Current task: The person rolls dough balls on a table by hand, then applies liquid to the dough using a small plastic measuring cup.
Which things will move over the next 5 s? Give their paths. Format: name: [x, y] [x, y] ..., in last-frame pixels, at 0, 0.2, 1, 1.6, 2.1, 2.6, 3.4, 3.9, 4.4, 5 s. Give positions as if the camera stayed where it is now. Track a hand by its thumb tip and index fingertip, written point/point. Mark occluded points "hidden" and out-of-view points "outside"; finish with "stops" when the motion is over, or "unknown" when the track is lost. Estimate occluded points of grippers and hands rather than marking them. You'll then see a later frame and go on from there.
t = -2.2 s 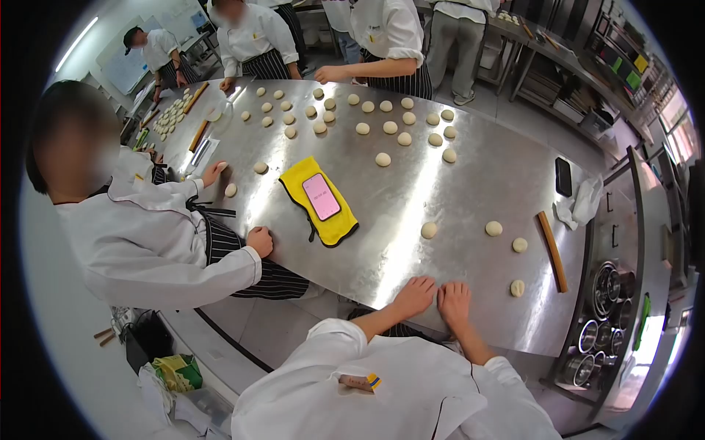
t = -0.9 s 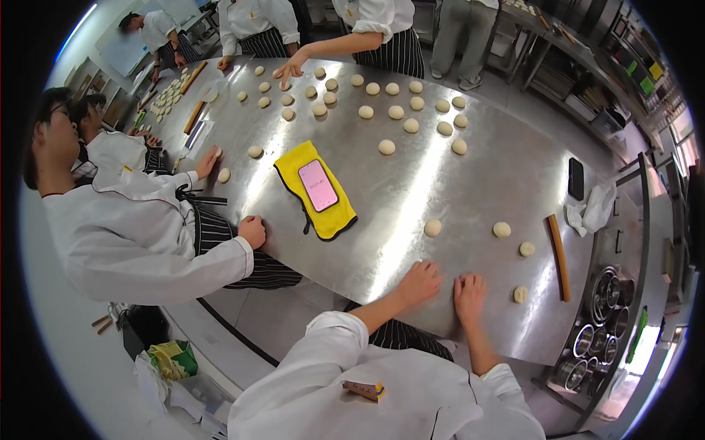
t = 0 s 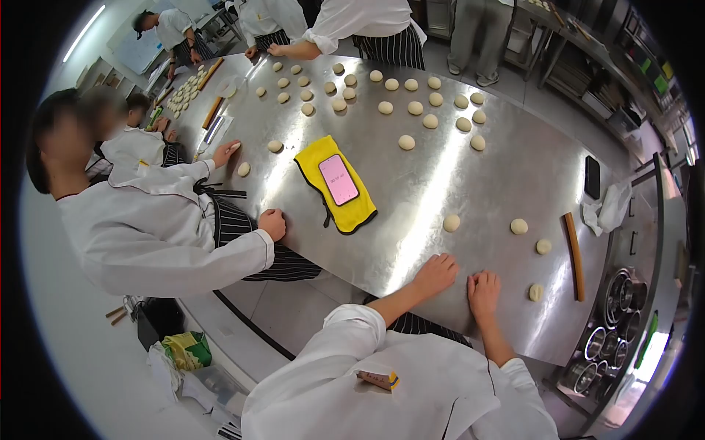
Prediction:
round white dough ball: [444, 267] [435, 274] [428, 263] [435, 260] [442, 270] [438, 263] [446, 260] [434, 268] [443, 253] [443, 254]

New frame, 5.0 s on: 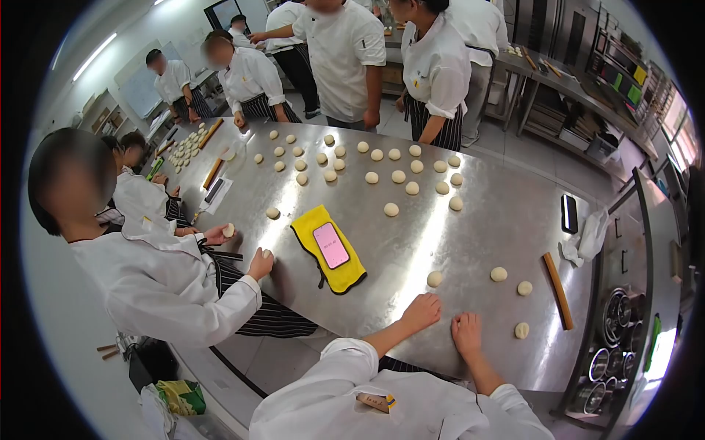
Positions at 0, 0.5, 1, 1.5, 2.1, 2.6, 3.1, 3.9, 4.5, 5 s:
right hand: [452, 324]/[458, 320] [450, 328]/[454, 324] [464, 315]/[471, 304] [459, 177]/[460, 156] [430, 171]/[433, 161] [404, 177]/[402, 164] [385, 186]/[376, 172] [325, 170]/[317, 158] [316, 156]/[321, 139] [296, 163]/[295, 146]

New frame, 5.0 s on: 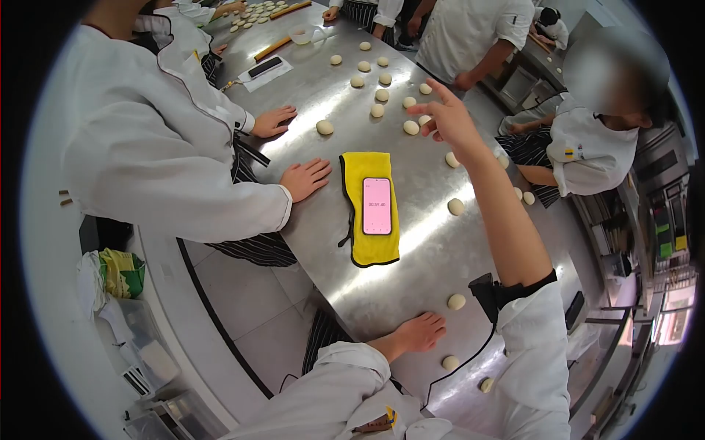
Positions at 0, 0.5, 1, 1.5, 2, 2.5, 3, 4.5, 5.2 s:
round white dough ball: [428, 329] [428, 329] [427, 328] [426, 330] [428, 330] [421, 329] [417, 337] [420, 328] [425, 332]
round white dough ball: [451, 363] [451, 363] [451, 363] [451, 363] [451, 363] [451, 363] hidden [461, 373] [455, 366]
left hand: [434, 341]/[440, 331] [433, 342]/[439, 331] [432, 339]/[438, 329] [433, 339]/[438, 330] [435, 337]/[440, 330] [426, 332]/[427, 323] [421, 344]/[427, 338] [430, 333]/[432, 327] [430, 339]/[432, 335]
right hand: [427, 109]/[429, 85] [435, 89]/[445, 67] [401, 98]/[392, 74] [449, 345]/[451, 340] [451, 377]/[460, 373] [450, 378]/[460, 373] [445, 340]/[452, 317] [457, 366]/[463, 364] [449, 360]/[455, 361]

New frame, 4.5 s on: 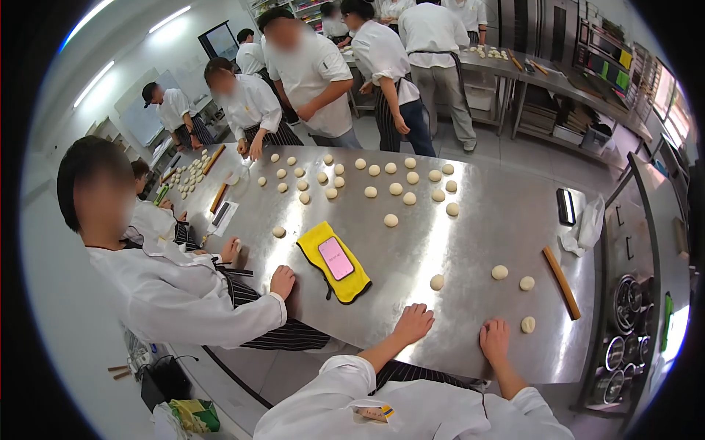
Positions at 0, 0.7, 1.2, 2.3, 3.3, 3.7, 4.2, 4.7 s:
round white dough ball: [420, 319] [430, 321] [422, 331] [422, 329] [436, 321] [422, 328] [431, 326] [435, 321]
round white dough ball: [491, 332] [482, 332] [480, 344] [484, 343] [471, 329] [479, 345] [478, 337] [477, 330]
left hand: [431, 318]/[429, 313] [438, 323]/[438, 319] [433, 332]/[432, 329] [435, 333]/[434, 329] [445, 323]/[444, 319] [432, 332]/[432, 326] [441, 327]/[443, 320] [443, 323]/[442, 318]
right hand: [483, 330]/[487, 325] [473, 330]/[478, 327] [473, 334]/[479, 333] [473, 336]/[478, 335] [462, 323]/[465, 321] [470, 333]/[474, 330] [467, 334]/[472, 331] [468, 326]/[472, 322]

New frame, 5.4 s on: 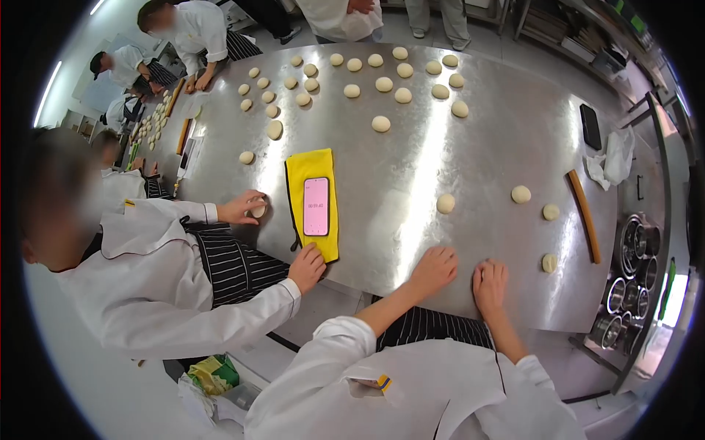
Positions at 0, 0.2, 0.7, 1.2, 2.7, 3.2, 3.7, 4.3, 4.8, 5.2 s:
round white dough ball: [442, 264] [431, 262] [442, 256] [449, 252] stops
round white dough ball: [487, 277] [495, 278] [503, 259] [483, 182] stops
round white dough ball: [521, 195] [521, 195] [521, 195] [521, 195] [514, 272] [490, 272] [488, 272] [486, 277] [408, 241] [409, 241]
creased white dough ball: [549, 263] [549, 263] [549, 263] [549, 263] [549, 263] [552, 283] [540, 252] [503, 221] [516, 230] [502, 234]
left hand: [452, 271]/[452, 265] [447, 262]/[447, 255] [453, 261]/[451, 249] [408, 240]/[398, 215] [516, 279]/[521, 263] [488, 276]/[495, 265] [488, 275]/[493, 264] [492, 279]/[491, 270] [413, 239]/[405, 235] [413, 238]/[406, 234]
right hand: [477, 270]/[482, 266] [483, 269]/[488, 264] [494, 262]/[500, 248] [496, 232]/[509, 209] [556, 264]/[559, 256] [543, 279]/[549, 274] [534, 241]/[535, 247] [490, 219]/[495, 215] [500, 226]/[503, 222] [492, 229]/[495, 223]

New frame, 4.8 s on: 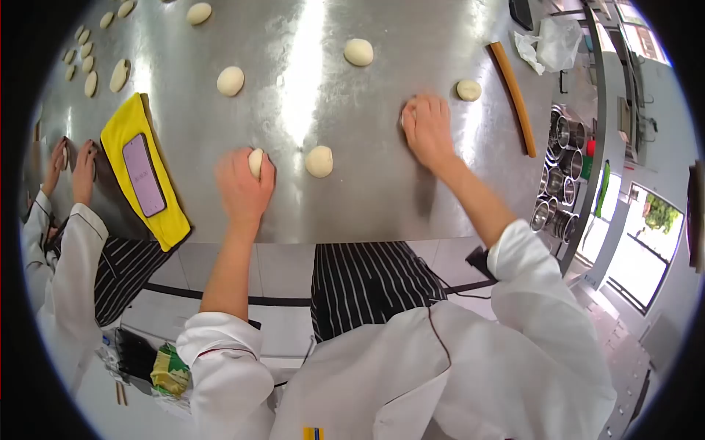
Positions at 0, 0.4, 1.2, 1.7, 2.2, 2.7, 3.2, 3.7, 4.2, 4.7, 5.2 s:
creased white dough ball: [421, 117] [399, 125] [401, 131] [407, 101] [380, 109] [408, 130] [399, 104] [388, 135] [403, 126] [394, 104] [383, 122]
right hand: [395, 112]/[399, 106] [383, 117]/[386, 109] [391, 125]/[392, 115] [381, 101]/[389, 95] [364, 107]/[365, 100] [386, 120]/[391, 114] [384, 103]/[388, 96] [371, 117]/[376, 112] [383, 113]/[386, 109] [379, 106]/[381, 96] [365, 115]/[368, 108]

